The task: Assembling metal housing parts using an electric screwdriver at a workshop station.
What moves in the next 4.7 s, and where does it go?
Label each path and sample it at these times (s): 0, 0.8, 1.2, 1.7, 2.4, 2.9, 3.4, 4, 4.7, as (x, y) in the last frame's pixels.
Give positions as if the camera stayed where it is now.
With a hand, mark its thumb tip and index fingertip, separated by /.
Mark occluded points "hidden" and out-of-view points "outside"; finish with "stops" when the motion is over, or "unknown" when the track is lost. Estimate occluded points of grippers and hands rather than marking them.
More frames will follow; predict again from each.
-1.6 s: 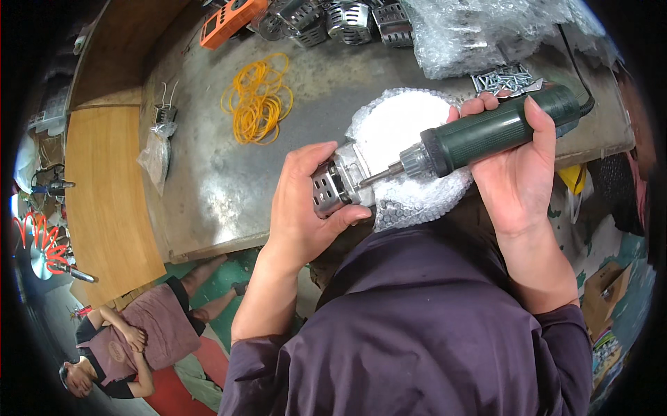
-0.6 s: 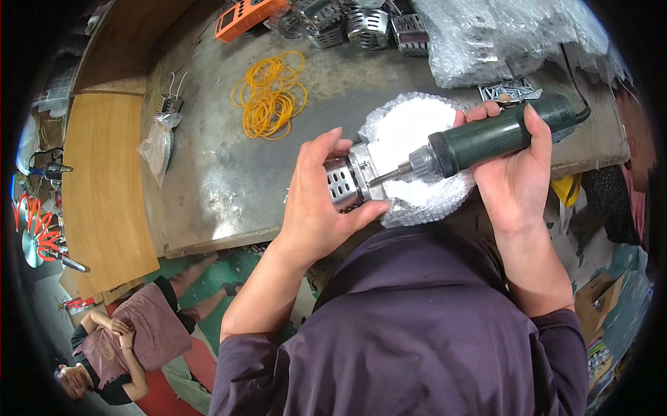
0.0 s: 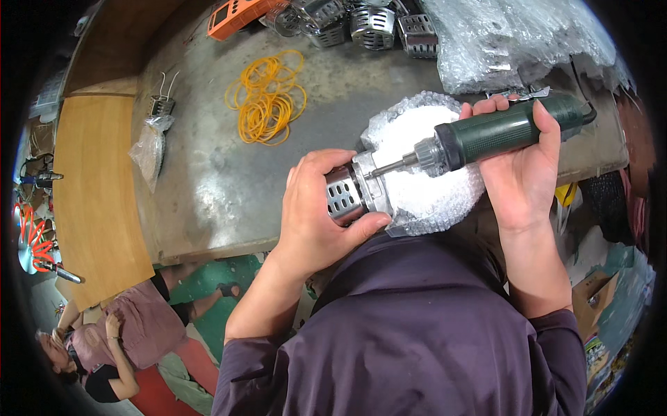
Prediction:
green electric screwdriver: (494, 133) (502, 120) (577, 135) (508, 127) (485, 121) (488, 128) (491, 134) (487, 139) (581, 127)
bubble-wrapped round heating plate with housing: (415, 168) (419, 166) (424, 124) (410, 162) (407, 166) (411, 169) (410, 166) (408, 168) (395, 162)
left hand: (381, 217)/(346, 155) (365, 214)/(344, 144) (352, 182)/(379, 169) (349, 209)/(318, 160) (358, 217)/(320, 154) (362, 224)/(321, 154) (360, 222)/(326, 164) (360, 220)/(323, 165) (334, 211)/(301, 162)
right hand: (540, 105)/(519, 102) (542, 90)/(514, 84) unknown

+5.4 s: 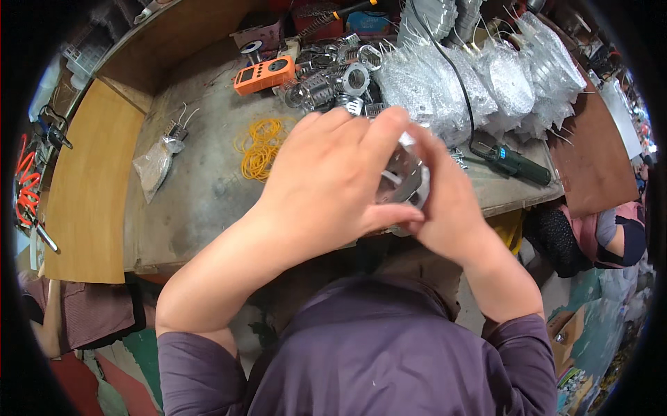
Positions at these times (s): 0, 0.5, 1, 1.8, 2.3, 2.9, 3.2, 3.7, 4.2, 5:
bubble-wrapped round heating plate with housing: (404, 177) (430, 150) (390, 152) (332, 161) (365, 151) (401, 213) (403, 204) (354, 161) (326, 187) (331, 171)
yellow rubber band: hidden hidden hidden hidden hidden hidden (274, 137) (365, 169) (319, 121) (241, 144)
left hand: (393, 200)/(391, 115) (408, 167)/(387, 125) (358, 148)/(360, 122) (312, 150)/(312, 129) (351, 190)/(313, 134) (350, 226)/(334, 190) (349, 214)/(330, 175) (327, 182)/(318, 120) (315, 117)/(322, 129) (197, 131)/(205, 119)
right hand: (391, 213)/(401, 137) (448, 137)/(453, 96) (389, 134)/(385, 86) (374, 171)/(386, 133) (370, 174)/(364, 167) (275, 160)/(272, 156) (275, 132)/(278, 130) (351, 181)/(349, 104) (348, 191)/(318, 123) (357, 178)/(343, 111)

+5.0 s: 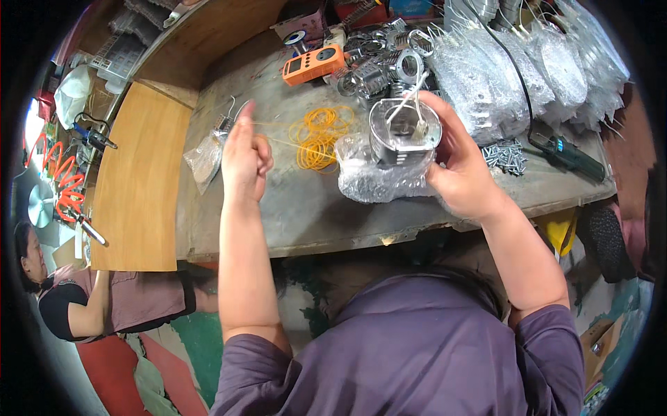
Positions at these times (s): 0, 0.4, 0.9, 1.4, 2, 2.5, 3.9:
bubble-wrapped round heating plate with housing: (388, 161) (385, 151) (403, 140) (312, 161) (214, 151) stops
yellow rubber band: (292, 137) (352, 153) (399, 103) hidden hidden hidden hidden
left hand: (244, 126)/(252, 113) (380, 166)/(324, 86) (379, 175)/(388, 117) (309, 144)/(265, 112) (198, 140)/(194, 142) (212, 131)/(199, 122) (427, 182)/(395, 99)
right hand: (415, 172)/(397, 101) (408, 153)/(398, 84) (477, 95)/(470, 111) (448, 172)/(445, 143) (449, 218)/(448, 200) (442, 209)/(445, 191) (458, 180)/(450, 153)

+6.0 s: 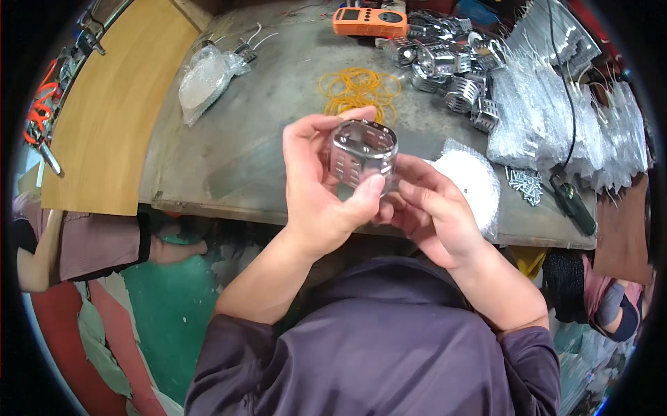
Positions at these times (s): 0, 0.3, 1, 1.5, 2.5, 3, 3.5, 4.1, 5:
bubble-wrapped round heating plate: (466, 187) (466, 187) (466, 187) (466, 187) (466, 187) (441, 189) (462, 198) stops
slotted steel housing: (364, 155) (322, 152) (325, 181) (337, 176) (342, 181) (374, 176) (408, 198) (422, 204) (404, 204)
left hand: (392, 195)/(346, 106) (337, 177)/(313, 115) (334, 202)/(305, 157) (334, 197)/(314, 180) (323, 190)/(341, 182) (326, 170)/(322, 132) (388, 225)/(415, 172) (426, 222)/(446, 166) (418, 229)/(427, 171)
right hand: (412, 184)/(388, 156) (397, 196)/(381, 164) (361, 174)/(362, 169) (363, 177)/(362, 170) (351, 205)/(344, 162) (425, 233)/(429, 154) (457, 246)/(461, 204) (504, 180)/(502, 170) (446, 203)/(450, 196)

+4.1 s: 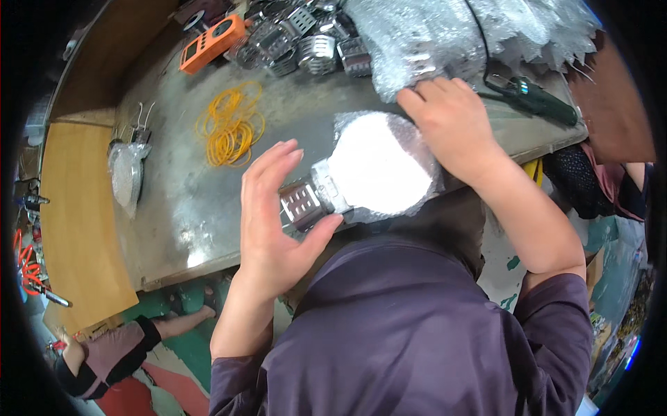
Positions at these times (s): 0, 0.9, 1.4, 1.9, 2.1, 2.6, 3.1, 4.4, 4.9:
green electric screwdriver: (536, 101) (536, 101) (536, 101) (536, 101) (536, 101) (536, 101) (536, 101) (452, 115) (439, 121)
right hand: (420, 114)/(411, 104) (343, 182)/(344, 172) (430, 146)/(426, 127) (469, 120)/(458, 99) (453, 127)/(436, 105) (354, 202)/(356, 193) (357, 200)/(349, 184) (492, 82)/(470, 73) (472, 89)/(450, 79)

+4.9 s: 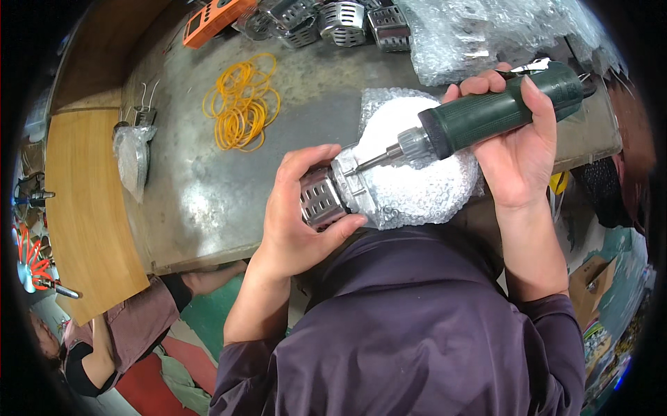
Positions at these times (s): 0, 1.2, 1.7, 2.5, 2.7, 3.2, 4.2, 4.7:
green electric screwdriver: (488, 115) (483, 117) (479, 121) (488, 132) (485, 134) (594, 157) (600, 118) (600, 118)
bubble-wrapped round heating plate: (415, 159) (415, 159) (415, 159) (415, 159) (415, 159) (415, 159) (388, 154) (397, 155)
slotted steel housing: (321, 199) (322, 197) (322, 197) (323, 197) (322, 196) (316, 198) (289, 170) (305, 185)
left hand: (362, 218)/(326, 148) (367, 226)/(314, 139) (360, 219)/(314, 136) (367, 225)/(315, 136) (358, 216)/(323, 137) (346, 217)/(310, 146) (306, 197)/(310, 189) (339, 207)/(314, 137)
right hand: (531, 87)/(505, 69) (526, 88)/(507, 80) (522, 90)/(502, 82) (532, 105)/(511, 97) (528, 107)/(509, 99) (613, 176)/(598, 100) (429, 183)/(425, 169) (463, 110)/(456, 100)

